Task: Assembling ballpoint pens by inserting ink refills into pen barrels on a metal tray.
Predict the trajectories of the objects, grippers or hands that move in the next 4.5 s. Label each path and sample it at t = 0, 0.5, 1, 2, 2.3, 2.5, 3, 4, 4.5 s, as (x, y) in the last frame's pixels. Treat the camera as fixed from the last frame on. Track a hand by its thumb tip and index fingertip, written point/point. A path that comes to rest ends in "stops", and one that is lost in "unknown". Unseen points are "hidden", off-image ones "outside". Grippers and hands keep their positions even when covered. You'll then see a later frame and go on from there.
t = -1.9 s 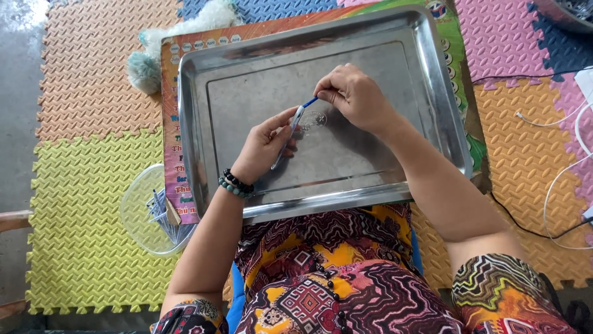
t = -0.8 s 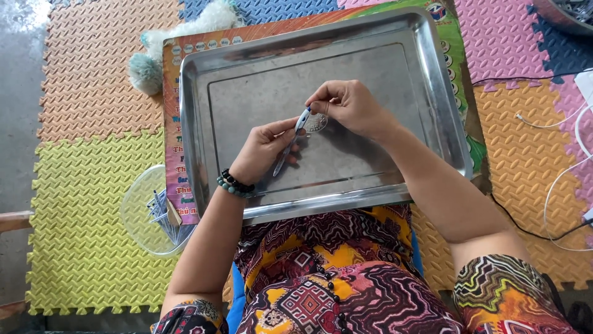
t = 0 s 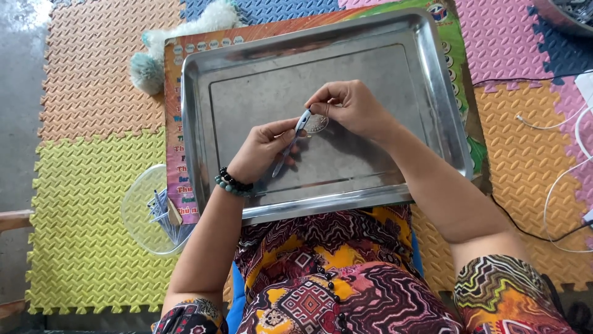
empty shallow steel tray: (321, 119) (318, 123) (326, 125) outside outside outside outside outside outside
clear pen barrel with white clip: (292, 142) (198, 233) hidden hidden hidden hidden hidden hidden hidden
left hand: (295, 132)/(302, 119) (192, 135)/(191, 121) (155, 176)/(153, 173) (177, 100)/(163, 103) (176, 96)/(164, 99) (173, 97)/(163, 101) (167, 105)/(155, 109) (168, 107)/(151, 105) (171, 104)/(152, 103)
right hand: (308, 109)/(308, 107) (426, 87)/(431, 70) (450, 120)/(458, 118) outside outside outside (556, 57)/(557, 54) unknown

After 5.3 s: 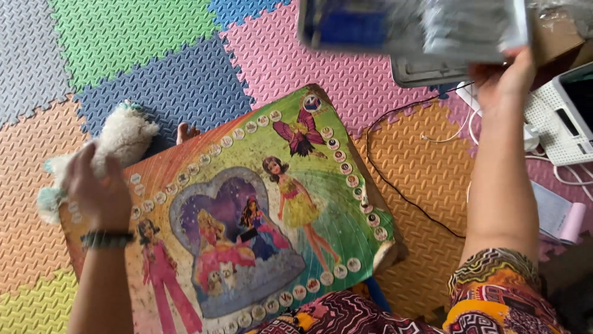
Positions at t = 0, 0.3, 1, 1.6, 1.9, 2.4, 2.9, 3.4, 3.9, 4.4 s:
deep steel tray of pen parts: (412, 26) (331, 96) (286, 164) (246, 208) (232, 223) (241, 244) stops
clear pen barrel with white clip: hidden hidden hidden hidden hidden hidden hidden hidden (215, 278) (233, 286)
left hand: (110, 154)/(94, 143) (168, 104)/(166, 94) (212, 216)/(216, 222) (275, 303)/(293, 281) (254, 320)/(273, 298) (213, 323)/(222, 316) (208, 244)/(209, 238) (205, 258)/(204, 247) (212, 286)/(210, 276) (237, 289)/(231, 267)
right hand: (506, 52)/(496, 40) (440, 108)/(433, 97) (344, 71)/(344, 65) (169, 154)/(138, 156) (142, 175)/(120, 182) (233, 202)/(230, 205) (226, 207)/(222, 204) (290, 173)/(284, 167) (304, 194)/(299, 187) (233, 276)/(232, 265)

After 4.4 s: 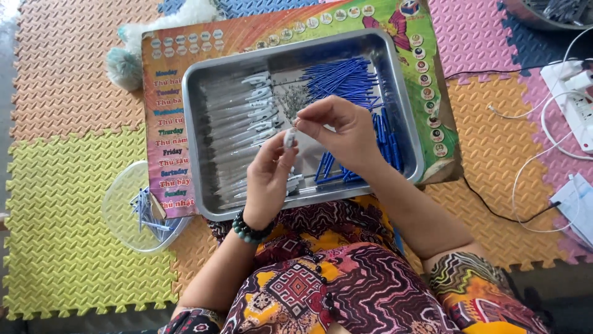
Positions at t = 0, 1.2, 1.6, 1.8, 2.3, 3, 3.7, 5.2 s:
clear pen barrel with white clip: (288, 148) (286, 119) (292, 128) (294, 128) (297, 128) (291, 121) (291, 123) (292, 147)
thin blue ink refill: (334, 128) (328, 121) (328, 85) (320, 89) (313, 97) (293, 97) (286, 97) (325, 61)
left hand: (291, 151)/(290, 130) (289, 118)/(286, 100) (296, 126)/(296, 109) (299, 128)/(299, 111) (302, 131)/(305, 113) (292, 122)/(290, 101) (293, 124)/(273, 83) (291, 128)/(294, 106)
right hand: (298, 125)/(301, 113) (344, 120)/(346, 113) (344, 78)/(339, 72) (344, 77)/(336, 73) (324, 77)/(324, 69) (318, 149)/(321, 145) (324, 83)/(308, 73) (341, 17)/(344, 25)

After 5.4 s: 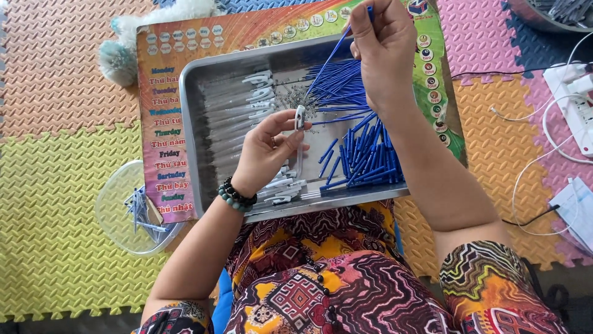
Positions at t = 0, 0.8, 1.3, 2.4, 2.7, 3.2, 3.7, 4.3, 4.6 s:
thin blue ink refill: (326, 63) (302, 103) hidden hidden hidden hidden hidden hidden hidden
blue pen plunger tube: (370, 13) (315, 81) (298, 89) (304, 87) (300, 95) stops
left hand: (301, 137)/(300, 116) (302, 137)/(301, 118) (294, 127)/(290, 105) (300, 133)/(299, 111) (299, 133)/(297, 111) (297, 132)/(296, 108) (299, 136)/(303, 116) stops
right hand: (352, 15)/(351, 16) (294, 90)/(291, 91) (305, 84)/(298, 85) (302, 82)/(301, 70) (299, 92)/(296, 83) (304, 87)/(298, 84) (305, 82)/(303, 79) (304, 93)/(298, 96) (304, 90)/(306, 100)

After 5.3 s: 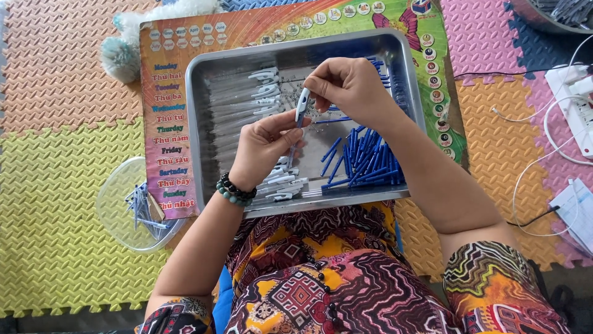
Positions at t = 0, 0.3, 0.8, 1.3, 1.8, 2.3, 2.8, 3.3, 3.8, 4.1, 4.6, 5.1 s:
clear pen barrel with white clip: (297, 125) (298, 126) (299, 130) (299, 127) (299, 124) (86, 136) hidden hidden hidden hidden hidden hidden
clear pen barrel with white clip: hidden hidden hidden hidden hidden hidden hidden (255, 145) (286, 131) (286, 130) (274, 125) (295, 121)
thin blue ink refill: hidden hidden hidden hidden hidden hidden hidden (331, 121) (331, 121) (331, 121) (322, 122) (314, 122)
left hand: (300, 134)/(302, 112) (300, 134)/(302, 112) (299, 137)/(306, 118) (302, 138)/(305, 116) (301, 136)/(303, 113) (107, 153)/(93, 138) (113, 149)/(104, 136) (249, 151)/(254, 145) (281, 140)/(287, 126) (279, 140)/(285, 126) (269, 135)/(270, 121) (302, 131)/(296, 124)
right hand: (306, 84)/(308, 92) (305, 86)/(310, 92) (309, 85)/(303, 90) (306, 83)/(312, 91) (308, 79)/(308, 86) (334, 113)/(327, 117) (330, 116)/(333, 113) (326, 103)/(320, 93) (308, 110)/(308, 100) (312, 111)/(310, 102) (323, 129)/(327, 122) (318, 120)/(317, 117)

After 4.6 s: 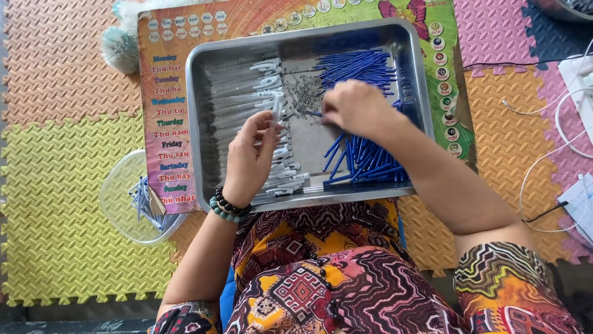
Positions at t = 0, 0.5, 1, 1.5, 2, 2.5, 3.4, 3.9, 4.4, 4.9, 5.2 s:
clear pen barrel with white clip: (276, 119) (298, 115) (296, 117) (303, 118) (284, 112) (295, 116) (300, 122) stops
thin blue ink refill: (324, 117) (316, 117) (328, 84) (322, 90) hidden hidden hidden hidden hidden hidden hidden
blue pen plunger tube: hidden hidden (335, 146) (335, 146) (330, 146) (324, 85) (330, 86) (328, 89) (325, 92) (320, 95) hidden
left hand: (270, 130)/(271, 115) (305, 125)/(298, 118) (301, 122)/(300, 115) (300, 126)/(305, 107) (279, 108)/(288, 92) (291, 120)/(300, 102) (297, 127)/(307, 110) stops
right hand: (326, 123)/(330, 116) (321, 114)/(320, 111) (339, 73)/(338, 66) (328, 75)/(327, 36) (340, 143)/(339, 139) (341, 73)/(333, 73) (336, 82)/(328, 69) (333, 77)/(334, 69) (330, 81)/(336, 78) (325, 93)/(318, 91) (321, 93)/(319, 98)

